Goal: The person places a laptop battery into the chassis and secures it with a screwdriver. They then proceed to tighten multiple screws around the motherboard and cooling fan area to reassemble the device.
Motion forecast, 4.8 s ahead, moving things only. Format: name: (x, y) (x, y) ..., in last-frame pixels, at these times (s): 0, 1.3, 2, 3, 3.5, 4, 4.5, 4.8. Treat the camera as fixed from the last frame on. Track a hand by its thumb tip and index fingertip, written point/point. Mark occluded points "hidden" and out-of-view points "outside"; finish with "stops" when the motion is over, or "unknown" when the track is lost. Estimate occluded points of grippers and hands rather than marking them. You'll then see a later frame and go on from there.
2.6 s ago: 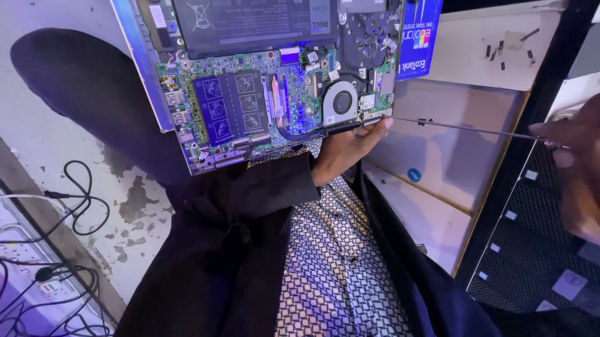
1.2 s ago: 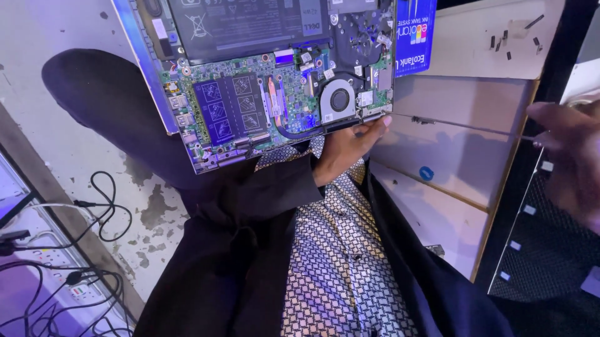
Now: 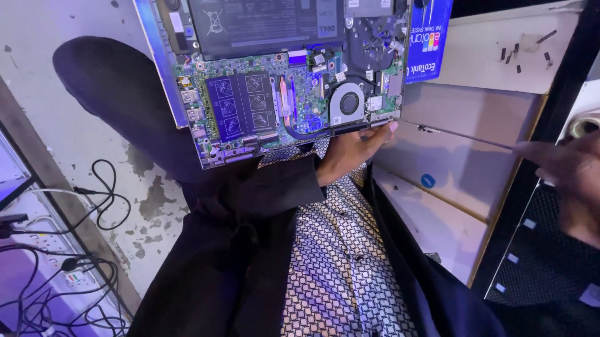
long red-handled screwdriver: (492, 144) (496, 113) (459, 68) (423, 64) (417, 57) (419, 63) (411, 85) (440, 49)
left hand: (394, 131)/(391, 121) (361, 183)/(367, 180) (277, 39)/(285, 33) (288, 58)/(296, 38) (279, 61)/(289, 41) (277, 55)/(283, 34) (266, 58)/(270, 38) (273, 28)/outside
right hand: (524, 190)/(524, 148) (585, 128)/(542, 116) (517, 83)/(536, 68) (501, 52)/(504, 38) (493, 45)/(499, 24) (501, 48)/(499, 33) (489, 77)/(481, 73) (532, 43)/(525, 30)

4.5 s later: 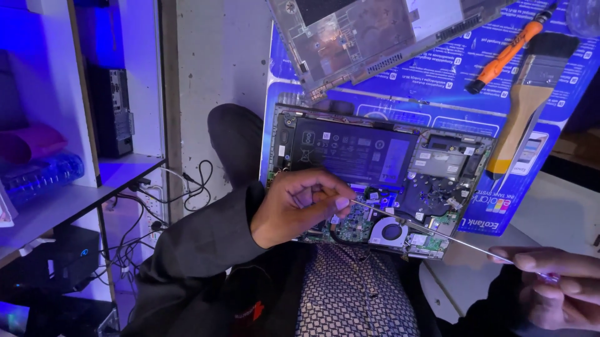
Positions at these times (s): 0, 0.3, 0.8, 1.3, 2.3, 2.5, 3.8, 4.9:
long red-handled screwdriver: (473, 248) (512, 242) outside outside (563, 173) (568, 183) (529, 167) (538, 181)
left hand: (340, 208)/(348, 199) (349, 208)/(359, 156) (404, 180)/(422, 138) (397, 173)/(422, 134) (396, 172)/(426, 133) (394, 174)/(425, 135) (389, 175)/(424, 138) (390, 174)/(426, 140)
right hand: (557, 292)/(552, 281) outside outside outside (582, 218)/outside outside outside/(584, 187) outside/(565, 199)

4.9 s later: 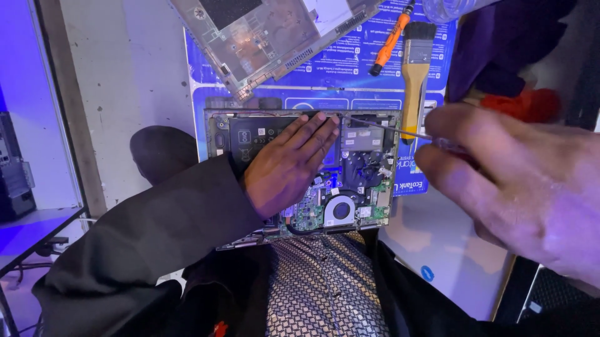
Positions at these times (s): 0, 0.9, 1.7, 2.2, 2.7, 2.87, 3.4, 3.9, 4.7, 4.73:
long red-handled screwdriver: (414, 135) (483, 145) (488, 166) (455, 191) (408, 239) (403, 243) (406, 249) (407, 253) (461, 238) (460, 232)
left hand: (315, 165)/(336, 128) (323, 103)/(331, 101) (331, 105)/(333, 102) (287, 195)/(283, 195) (275, 262)/(275, 256) (287, 264)/(285, 257) (292, 268)/(289, 259) (298, 257)/(298, 249) (330, 227)/(325, 203) (332, 220)/(327, 195)
right hand: (466, 144)/(433, 142) (514, 158)/(535, 128) (522, 176)/(555, 164) (521, 201)/(503, 185) (472, 255)/(457, 247) (471, 271)/(456, 252) (492, 261)/(461, 258) (476, 280)/(447, 273) (534, 282)/(523, 276) (532, 277)/(524, 274)

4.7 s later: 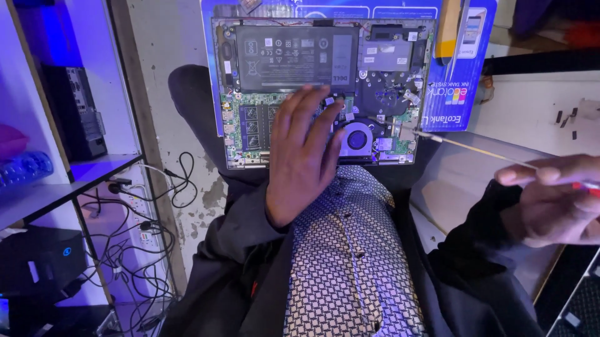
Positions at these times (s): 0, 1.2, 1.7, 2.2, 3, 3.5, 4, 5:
long red-handled screwdriver: (502, 158) (471, 118) (420, 110) (423, 114) (431, 99) (421, 121) (410, 120) (412, 113)
left hand: (345, 131)/(339, 101) (340, 123)/(349, 84) (337, 124)/(354, 86) (343, 121)/(353, 87) (346, 116)/(349, 87) (365, 100)/(358, 91) (361, 97)/(360, 96) (351, 108)/(355, 91)
right hand: (595, 208)/(582, 202) (525, 145)/(555, 105) (442, 133)/(472, 131) (430, 136)/(448, 110) (464, 109)/(455, 80) (455, 120)/(456, 108) (465, 134)/(430, 124) (449, 117)/(451, 114)

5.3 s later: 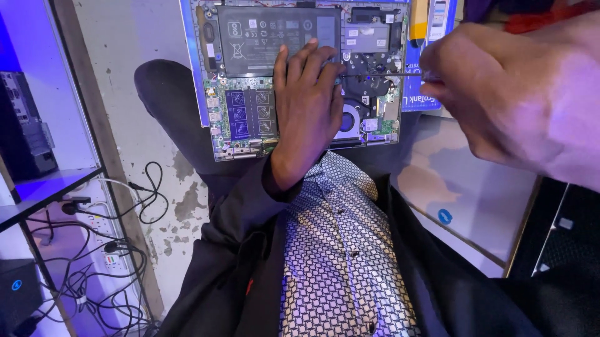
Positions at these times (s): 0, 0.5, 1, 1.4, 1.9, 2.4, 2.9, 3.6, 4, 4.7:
long red-handled screwdriver: (405, 75) (497, 68) (429, 115) (420, 138) (390, 129) (391, 131) (402, 130) (397, 133) (397, 131) (379, 132)
left hand: (336, 88)/(341, 71) (346, 78)/(340, 74) (413, 119)/(417, 109) (420, 116)/(430, 109) (394, 133)/(385, 122) (386, 121)/(380, 116) (375, 131)/(363, 111) (367, 127)/(357, 110) (365, 126)/(359, 114) (350, 116)/(348, 116)
right hand: (444, 61)/(440, 62) (565, 97)/(558, 77) (484, 140)/(497, 133) (454, 149)/(454, 139) (450, 152)/(451, 142) (442, 149)/(443, 140) (458, 135)/(452, 127) (458, 134)/(445, 125) (461, 132)/(445, 124) (444, 155)/(432, 145)

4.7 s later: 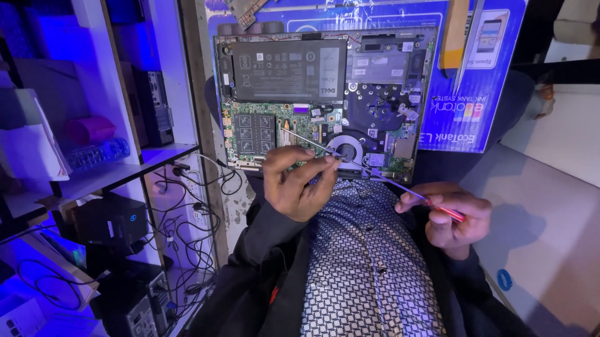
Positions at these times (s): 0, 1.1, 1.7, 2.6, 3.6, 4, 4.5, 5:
long red-handled screwdriver: (375, 174) (412, 166) (414, 183) outside (573, 242) (570, 238) (566, 241) (576, 243)
left hand: (338, 155)/(329, 158) (343, 163)/(328, 159) (340, 185)/(330, 172) (392, 200)/(397, 178) (421, 179)/(424, 161) (424, 178)/(425, 163) stops
right hand: (439, 218)/(435, 201) (448, 233)/(462, 213) (456, 248)/(474, 228) outside outside outside outside outside

